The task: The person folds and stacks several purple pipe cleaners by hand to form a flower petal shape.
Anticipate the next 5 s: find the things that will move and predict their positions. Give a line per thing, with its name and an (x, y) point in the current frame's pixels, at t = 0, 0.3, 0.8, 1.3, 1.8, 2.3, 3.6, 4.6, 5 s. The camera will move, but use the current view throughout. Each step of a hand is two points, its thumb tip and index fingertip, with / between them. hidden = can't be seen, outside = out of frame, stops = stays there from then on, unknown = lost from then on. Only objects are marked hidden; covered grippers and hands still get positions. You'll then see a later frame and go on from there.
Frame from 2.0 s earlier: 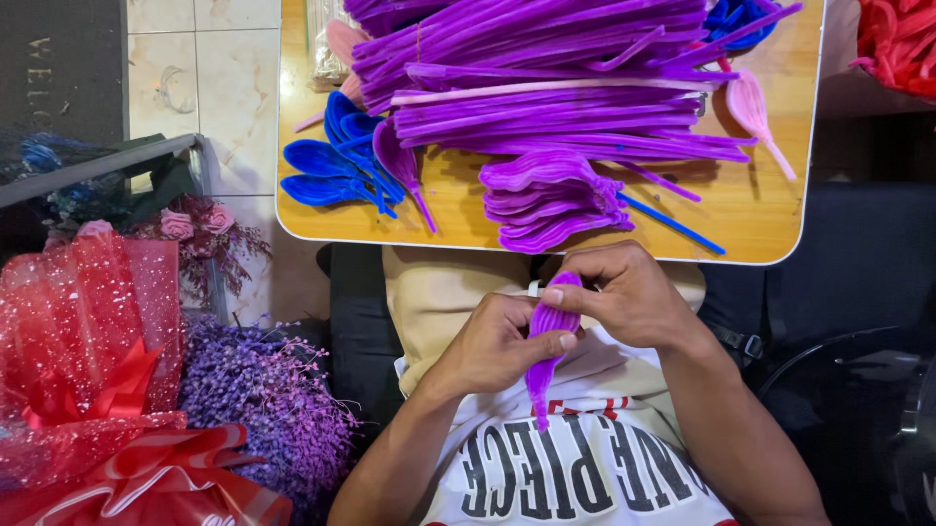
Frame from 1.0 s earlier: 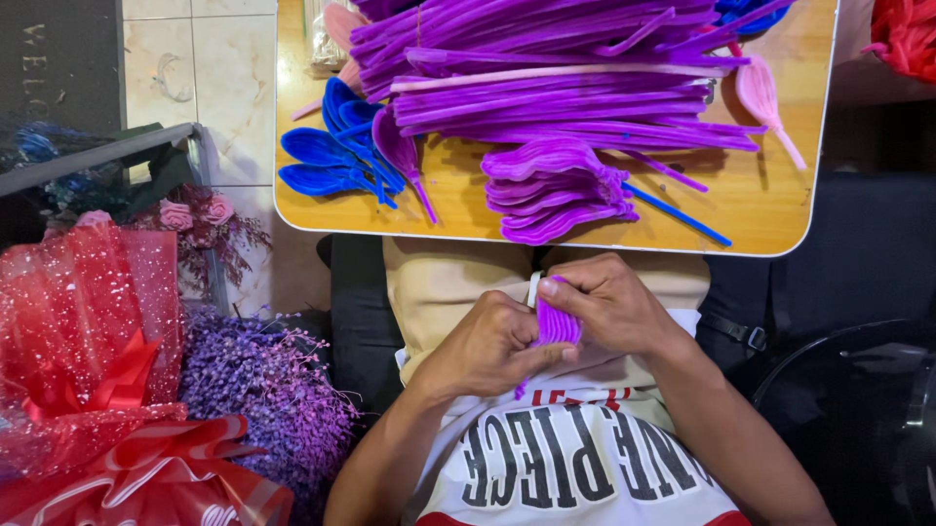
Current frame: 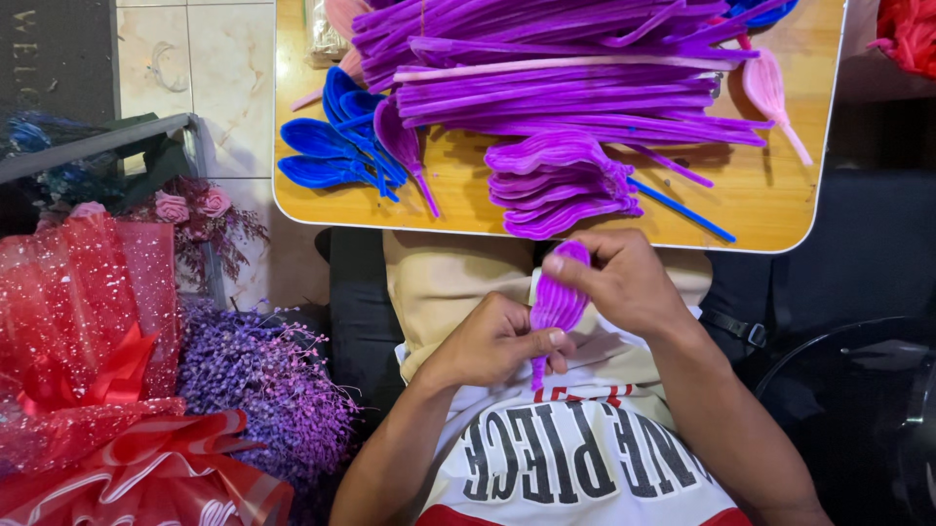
purple pipe cleaner petal: (559, 300) (565, 310) (556, 321) (554, 306) (561, 313) (563, 320) (547, 343) (517, 286) (514, 298)
left hand: (570, 339)/(565, 367) (583, 363)/(574, 381) (565, 385)/(551, 397) (569, 347)/(563, 364) (567, 357)/(551, 367) (578, 365)/(564, 373) (579, 320)/(565, 349) (517, 250)/(512, 266) (500, 249)/(484, 291)
right hand: (541, 262)/(562, 285) (540, 275)/(572, 303) (557, 257)/(601, 296) (532, 300)/(547, 309) (542, 279)/(568, 311) (538, 297)/(562, 316) (569, 306)/(549, 299) (522, 336)/(521, 342) (517, 354)/(519, 365)

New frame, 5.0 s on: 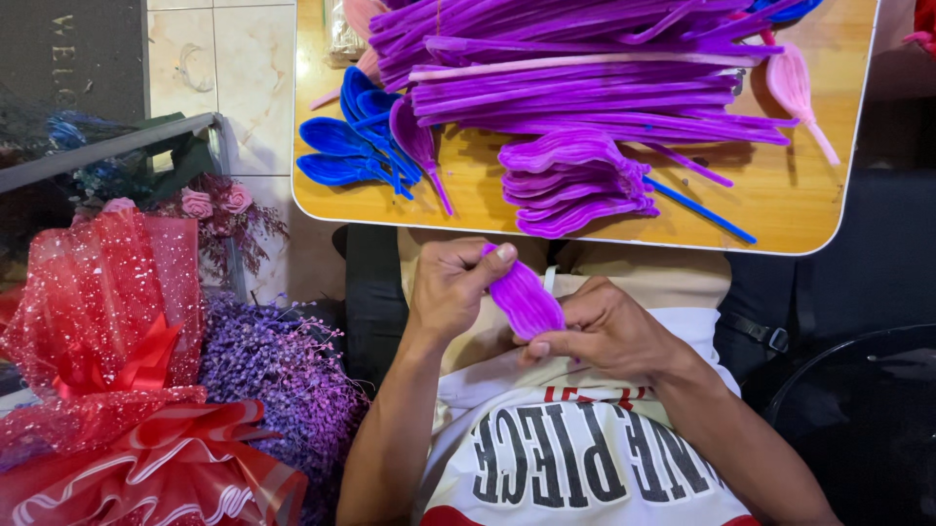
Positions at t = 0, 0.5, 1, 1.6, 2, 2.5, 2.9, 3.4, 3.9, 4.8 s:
purple pipe cleaner petal: (525, 297) (543, 294) (542, 278) (554, 273) (566, 270) (555, 272) (566, 263) (568, 196) (570, 169) (552, 162)
left hand: (512, 247)/(496, 289) (526, 237)/(507, 287) (526, 222)/(512, 267) (538, 205)/(519, 248) (522, 314)/(520, 218) (521, 260)/(520, 246) (533, 279)/(533, 275) (513, 202)/(534, 188) (574, 264)/(540, 159) (568, 260)/(516, 179)
right hand: (527, 352)/(528, 363) (545, 348)/(543, 363) (554, 324)/(536, 330) (563, 328)/(540, 337) (609, 314)/(578, 345) (624, 273)/(591, 318) (626, 273)/(603, 240) (620, 221)/(622, 181) (580, 248)/(604, 155) (663, 246)/(717, 167)

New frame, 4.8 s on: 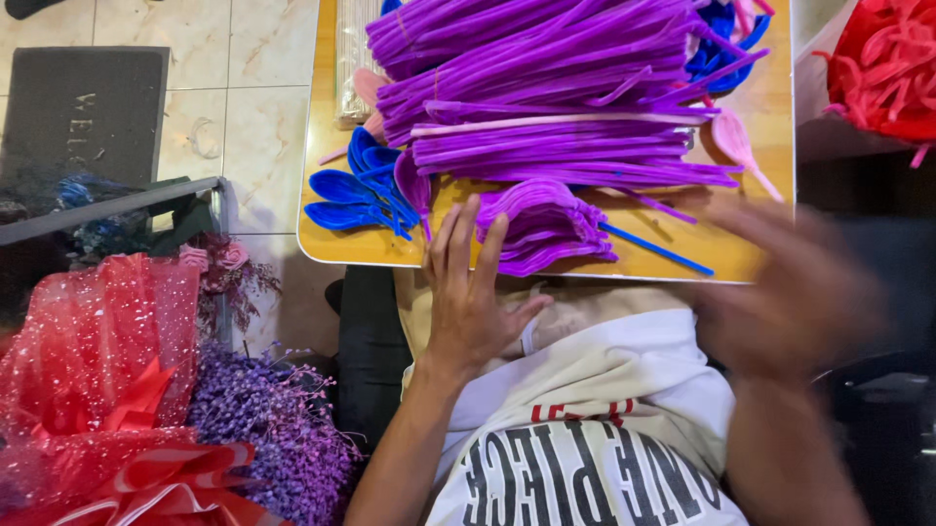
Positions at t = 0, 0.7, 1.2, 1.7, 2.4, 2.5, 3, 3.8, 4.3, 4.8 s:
bunch of purple pipe cleaners: hidden hidden hidden hidden (543, 294) (540, 290) (548, 283) (506, 266) (511, 264) (516, 257)
left hand: (555, 292)/(504, 218) (535, 318)/(511, 284) (549, 309)/(544, 294) (563, 319)/(562, 308) (551, 292)/(554, 284) (549, 290)/(551, 292) (560, 297)/(558, 302) (527, 291)/(535, 285) (532, 282)/(538, 281) (536, 272)/(535, 275)

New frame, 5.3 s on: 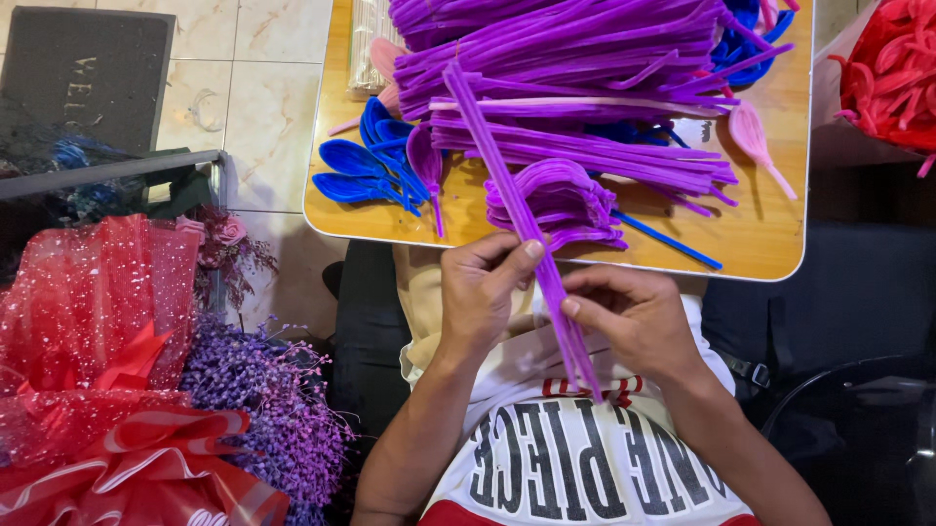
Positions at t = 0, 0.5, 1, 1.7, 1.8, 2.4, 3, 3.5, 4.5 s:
bunch of purple pipe cleaners: (526, 234) (511, 257) (543, 241) (557, 243) (557, 235) (560, 230) (501, 227) (513, 214) (487, 226)
left hand: (542, 244)/(543, 254) (523, 253)/(523, 270) (562, 263)/(554, 278) (575, 273)/(565, 281) (574, 272)/(564, 278) (570, 271)/(563, 278) (525, 259)/(526, 268) (536, 256)/(544, 258) (510, 252)/(517, 255)
right hand: (559, 303)/(560, 279) (569, 308)/(575, 288) (562, 286)/(569, 259) (569, 287)/(585, 268) (566, 288)/(579, 272) (550, 297)/(552, 298) (603, 139)/(602, 126) (624, 120)/(618, 122) (618, 233)/(599, 217)

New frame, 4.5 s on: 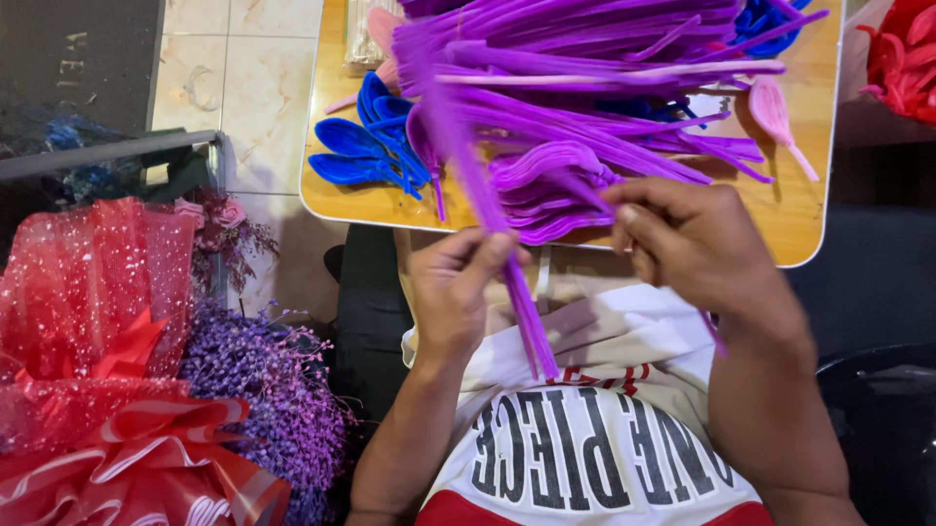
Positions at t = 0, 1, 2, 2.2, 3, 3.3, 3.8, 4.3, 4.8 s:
bunch of purple pipe cleaners: (490, 212) (601, 219) (623, 224) (627, 240) (583, 229) (590, 229) (581, 234) (564, 236) (568, 238)
single purple pipe cleaner: (622, 222) (636, 200) (619, 243) (572, 248) (542, 247) (539, 251) (572, 285) (574, 284) (579, 289)
left hand: (515, 239)/(521, 242) (581, 278)/(583, 269) (588, 281)/(588, 262) (586, 288)/(578, 257) (561, 269)/(555, 253) (564, 271)/(562, 251) (561, 269)/(557, 247) stops
right hand: (628, 218)/(609, 202) (574, 224)/(590, 242) (605, 222)/(607, 207) (582, 263)/(585, 247) (563, 279)/(576, 260) (566, 285)/(566, 245) (563, 281)/(540, 267) (562, 277)/(564, 261) (557, 275)/(558, 280)

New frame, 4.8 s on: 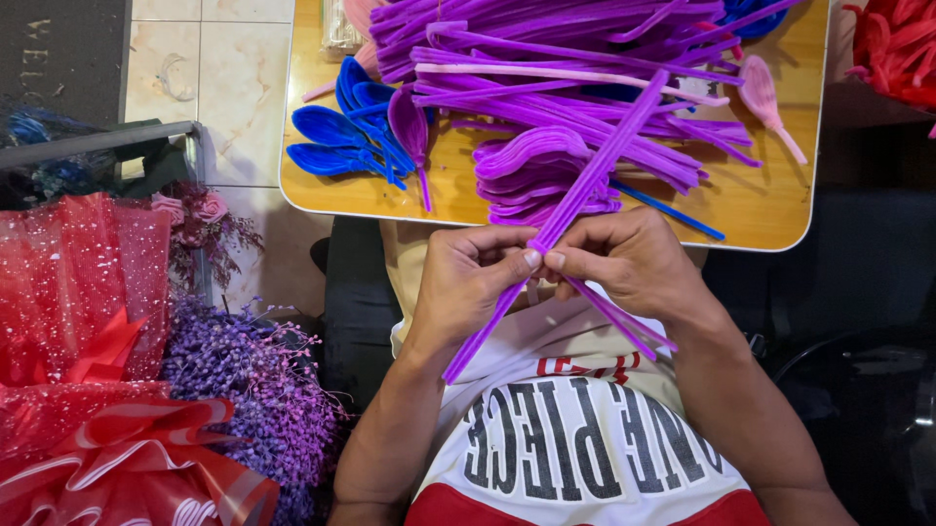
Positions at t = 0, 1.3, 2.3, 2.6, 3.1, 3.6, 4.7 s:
bunch of purple pipe cleaners: (556, 225) (546, 232) (536, 232) (553, 230) (543, 227) (523, 233) (553, 236)
single purple pipe cleaner: (567, 278) (542, 271) (545, 273) (546, 268) (541, 264) (536, 265) (538, 272)
left hand: (545, 257)/(542, 234) (539, 269)/(541, 247) (541, 271)/(540, 258) (550, 282)/(549, 248) (544, 266)/(543, 252) (533, 255)/(530, 253) (533, 278)/(539, 265)
right hand: (545, 263)/(546, 268) (535, 269)/(531, 270) (545, 274)/(549, 283) (551, 272)/(560, 286) (548, 273)/(553, 279) (538, 272)/(544, 279) (544, 287)/(559, 298)

